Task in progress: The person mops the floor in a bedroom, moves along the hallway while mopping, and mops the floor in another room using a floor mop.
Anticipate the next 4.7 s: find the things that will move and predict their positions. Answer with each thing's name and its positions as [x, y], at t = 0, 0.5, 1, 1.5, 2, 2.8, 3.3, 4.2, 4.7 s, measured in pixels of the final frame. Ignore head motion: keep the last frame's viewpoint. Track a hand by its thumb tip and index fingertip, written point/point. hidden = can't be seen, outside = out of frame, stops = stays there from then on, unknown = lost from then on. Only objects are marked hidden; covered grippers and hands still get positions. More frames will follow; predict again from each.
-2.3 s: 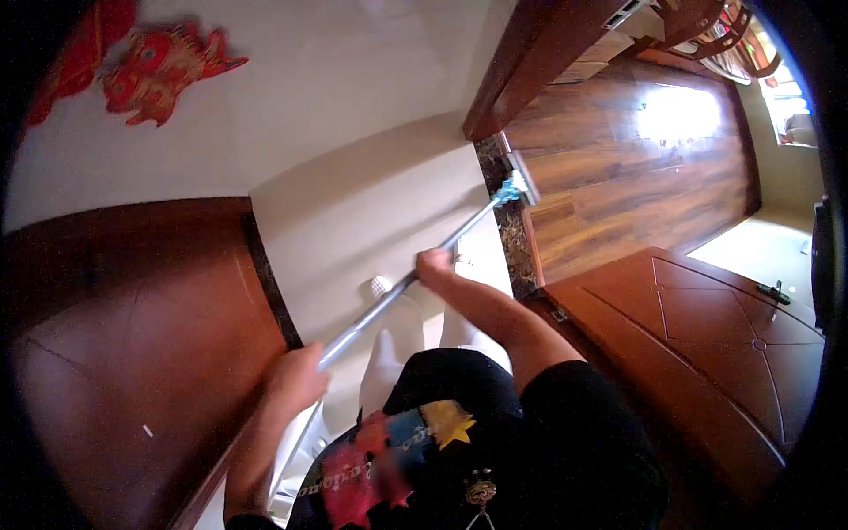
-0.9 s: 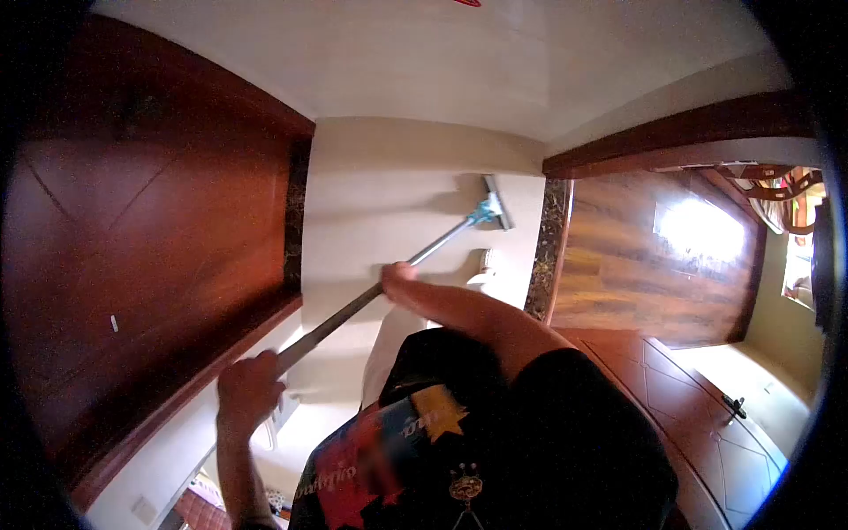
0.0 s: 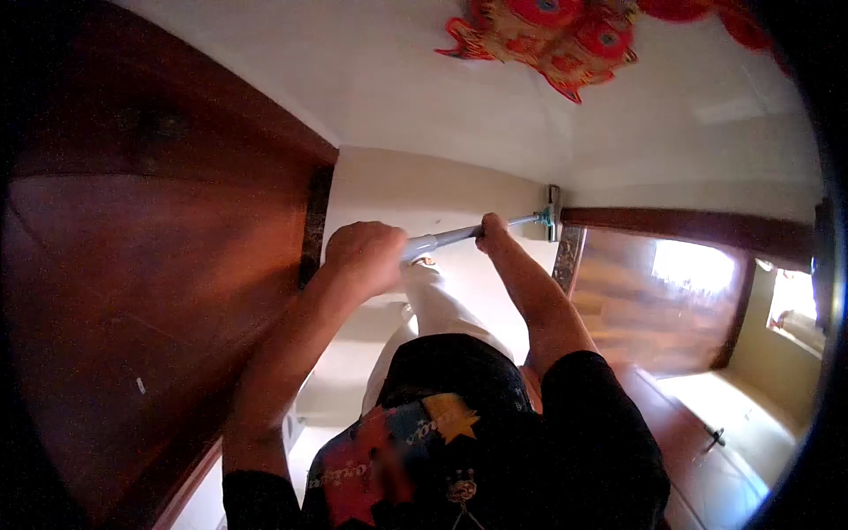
gray and teal floor mop: [488, 229] [305, 244] [298, 295] [327, 442] [336, 429] [378, 427] [389, 438] [408, 454] [383, 513]
left hand: [385, 266]/[388, 258] [190, 357]/[185, 329] [280, 426]/[269, 420] outside outside/[328, 529] [380, 525]/[373, 522] unknown
right hand: [480, 233]/[482, 230] [310, 253]/[310, 259] [320, 299]/[323, 296] [352, 445]/[353, 442] [331, 420]/[338, 423] [385, 434]/[386, 428] unknown

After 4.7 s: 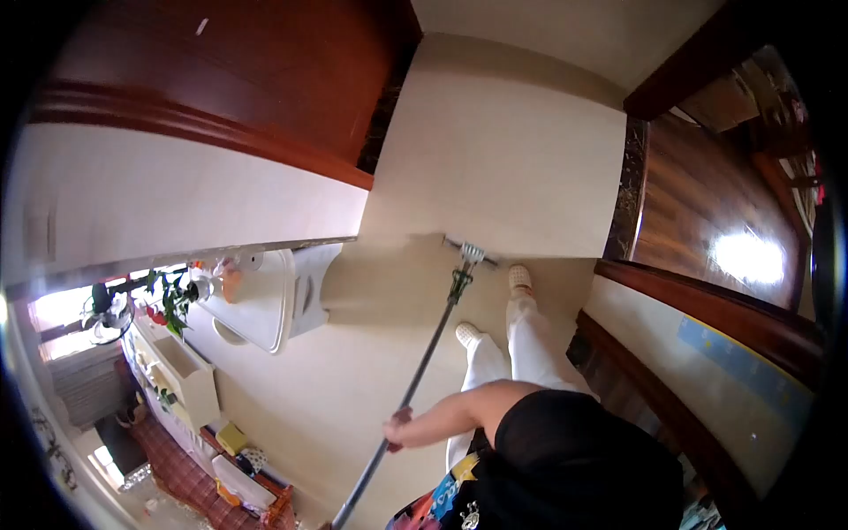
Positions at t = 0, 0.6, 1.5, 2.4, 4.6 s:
gray and teal floor mop: [408, 396] [594, 169] [418, 412] [495, 361] [404, 481]
left hand: outside/[333, 529] [580, 255]/[570, 243] [336, 520]/[330, 515] [429, 460]/[426, 452] outside/[309, 525]
right hand: [384, 423]/[406, 410] [571, 173]/[576, 174] [378, 436]/[395, 424] [477, 349]/[478, 342] [388, 473]/[390, 470]

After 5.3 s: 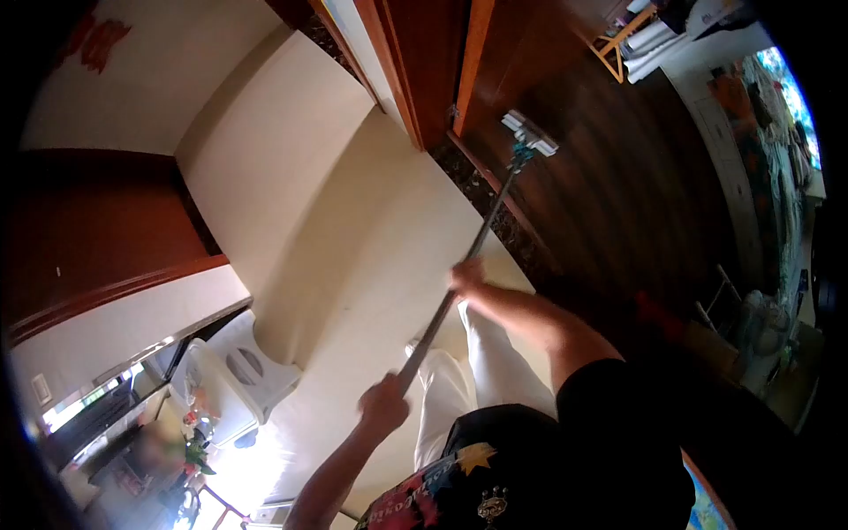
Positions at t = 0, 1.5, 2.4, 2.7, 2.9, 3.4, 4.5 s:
gray and teal floor mop: [469, 261] [453, 259] [558, 91] [630, 79] [604, 116] [555, 136] [671, 96]
left hand: [398, 402]/[394, 387] [377, 401]/[371, 389] [492, 104]/[482, 95] [600, 108]/[588, 104] [565, 161]/[552, 151] [469, 145]/[462, 134] [656, 49]/[646, 45]
right hand: [452, 284]/[454, 281] [430, 284]/[438, 264] [513, 103]/[518, 108] [607, 82]/[609, 90] [555, 130]/[563, 135] [491, 149]/[503, 153] [651, 75]/[648, 77]

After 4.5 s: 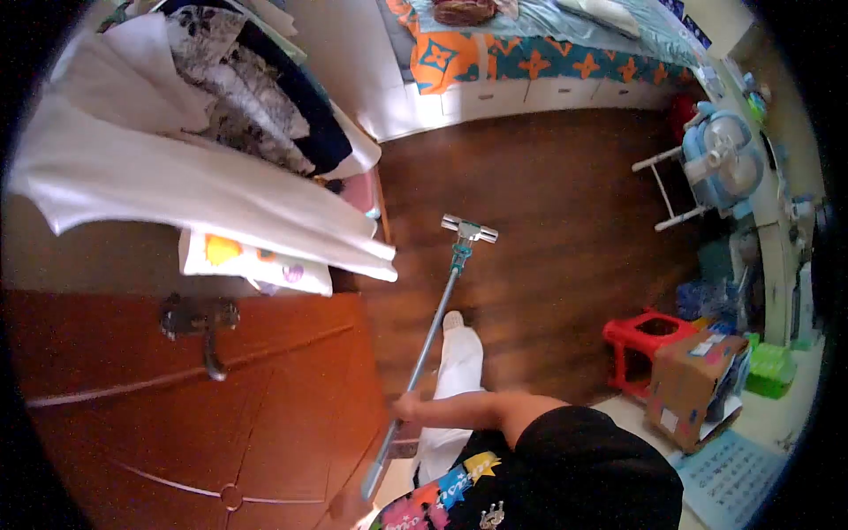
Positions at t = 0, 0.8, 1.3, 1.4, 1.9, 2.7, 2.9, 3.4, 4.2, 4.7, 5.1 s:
gray and teal floor mop: [419, 366] [544, 103] [552, 64] [551, 56] [639, 55] [567, 59] [510, 50] [556, 59] [542, 63] [405, 154] [419, 149]
left hand: [365, 503]/[360, 495] [483, 99]/[476, 100] [472, 15]/[468, 15] outside [610, 31]/[606, 30] [520, 13]/[516, 13] outside [504, 8]/[499, 10] [497, 50]/[495, 51] [384, 249]/[372, 248] [472, 214]/[459, 233]
right hand: [388, 399]/[389, 403] [516, 119]/[517, 124] [518, 74]/[519, 78] [516, 71]/[515, 74] [631, 66]/[630, 68] [546, 73]/[549, 78] [482, 53]/[489, 69] [535, 66]/[539, 75] [537, 87]/[539, 91] [398, 188]/[409, 189] [428, 189]/[433, 190]

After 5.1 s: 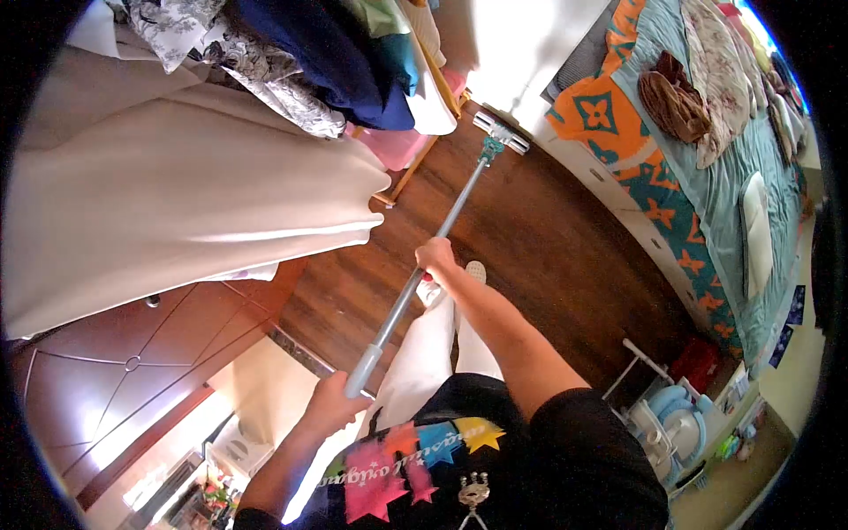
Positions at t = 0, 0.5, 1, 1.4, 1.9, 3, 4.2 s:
gray and teal floor mop: [439, 240] [379, 302] [265, 397] [351, 350] [390, 334] [488, 351] [365, 385]
left hand: [368, 403]/[354, 396] [313, 432]/[308, 421] [203, 495]/[200, 482] [264, 449]/[260, 420] [307, 428]/[313, 404] [380, 436]/[393, 411] [248, 448]/[247, 434]
right hand: [421, 261]/[424, 265] [380, 326]/[381, 324] [256, 394]/[256, 398] [343, 322]/[348, 323] [411, 329]/[414, 325] [482, 319]/[485, 318] [332, 363]/[340, 357]

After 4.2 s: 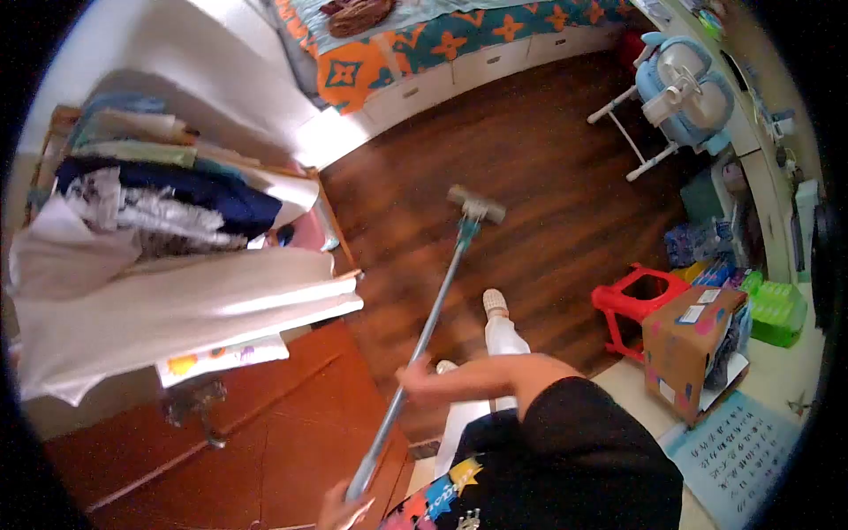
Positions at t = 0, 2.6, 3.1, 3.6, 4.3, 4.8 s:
gray and teal floor mop: [421, 347] [431, 395] [626, 276] [501, 378] [500, 321] [472, 374]
left hand: [371, 498]/[364, 487] [323, 508]/[320, 495] [574, 340]/[566, 330] [419, 489]/[411, 481] [465, 439]/[456, 435] [450, 489]/[443, 485]
right hand: [395, 371]/[401, 363] [391, 406]/[410, 399] [603, 272]/[603, 274] [468, 371]/[473, 373] [485, 327]/[495, 319] [464, 369]/[467, 367]

